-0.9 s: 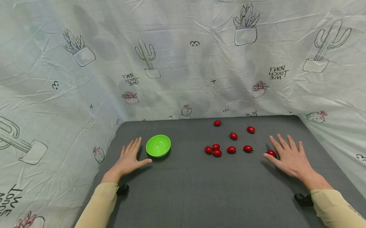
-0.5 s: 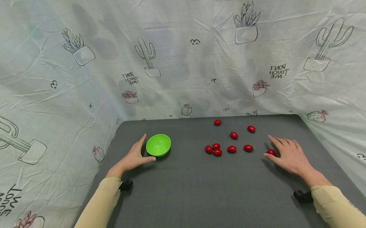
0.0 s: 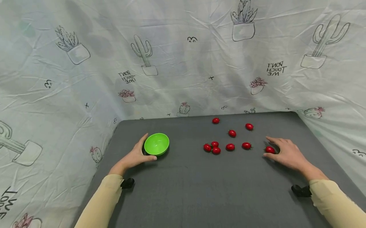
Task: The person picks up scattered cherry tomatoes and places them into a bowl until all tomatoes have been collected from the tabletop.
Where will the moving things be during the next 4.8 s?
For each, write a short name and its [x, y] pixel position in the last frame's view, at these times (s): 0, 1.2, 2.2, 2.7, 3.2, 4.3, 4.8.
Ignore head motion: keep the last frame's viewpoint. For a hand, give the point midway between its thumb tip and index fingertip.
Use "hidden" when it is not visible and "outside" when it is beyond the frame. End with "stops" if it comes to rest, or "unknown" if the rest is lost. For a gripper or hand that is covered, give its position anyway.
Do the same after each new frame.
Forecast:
red cherry tomato: [270, 150] [270, 150] [270, 150] [269, 150] [266, 147] [222, 125] [195, 123]
right hand: [265, 147] [268, 150] [269, 151] [268, 150] [265, 148] [221, 126] [194, 124]

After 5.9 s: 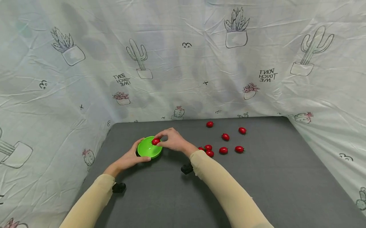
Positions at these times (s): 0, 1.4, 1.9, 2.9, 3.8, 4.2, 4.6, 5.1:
red cherry tomato: [156, 141] [149, 154] stops
right hand: [153, 142] [159, 144] [175, 137] [226, 135] [238, 148] [239, 150] stops

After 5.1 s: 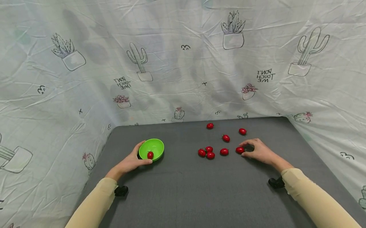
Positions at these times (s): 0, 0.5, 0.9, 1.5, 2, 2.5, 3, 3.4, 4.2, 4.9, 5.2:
red cherry tomato: [240, 150] [240, 150] [240, 150] [232, 142] [215, 137] [197, 134] [178, 137] [167, 139] [156, 143] [156, 153] [156, 153]
right hand: [240, 151] [240, 151] [240, 151] [232, 144] [215, 139] [196, 136] [176, 138] [165, 140] [153, 144] [154, 147] [157, 145]

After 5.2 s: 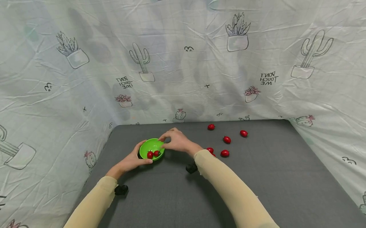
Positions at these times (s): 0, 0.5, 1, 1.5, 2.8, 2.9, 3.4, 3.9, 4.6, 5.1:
right hand: [158, 145] [163, 140] [183, 138] [209, 136] [245, 132] [245, 132] stops

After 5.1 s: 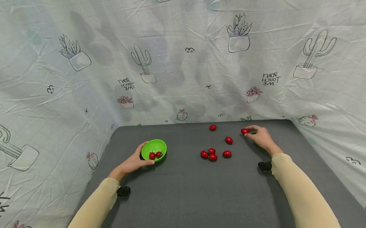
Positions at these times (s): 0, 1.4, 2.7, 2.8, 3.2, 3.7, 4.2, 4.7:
red cherry tomato: [244, 131] [198, 131] [166, 141] [164, 142] [160, 142] [157, 151] stops
right hand: [245, 132] [196, 132] [164, 142] [163, 142] [158, 143] [158, 143] [164, 140] [184, 135]

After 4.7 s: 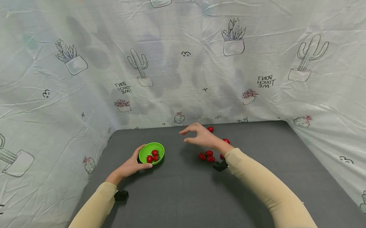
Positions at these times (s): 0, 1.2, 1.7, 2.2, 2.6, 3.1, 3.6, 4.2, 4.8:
red cherry tomato: [226, 142] [226, 142] [226, 142] [225, 142] [226, 142] [225, 141] [223, 136] [204, 132] [185, 133]
right hand: [180, 138] [225, 137] [227, 140] [226, 142] [225, 142] [225, 142] [222, 138] [203, 133] [183, 133]

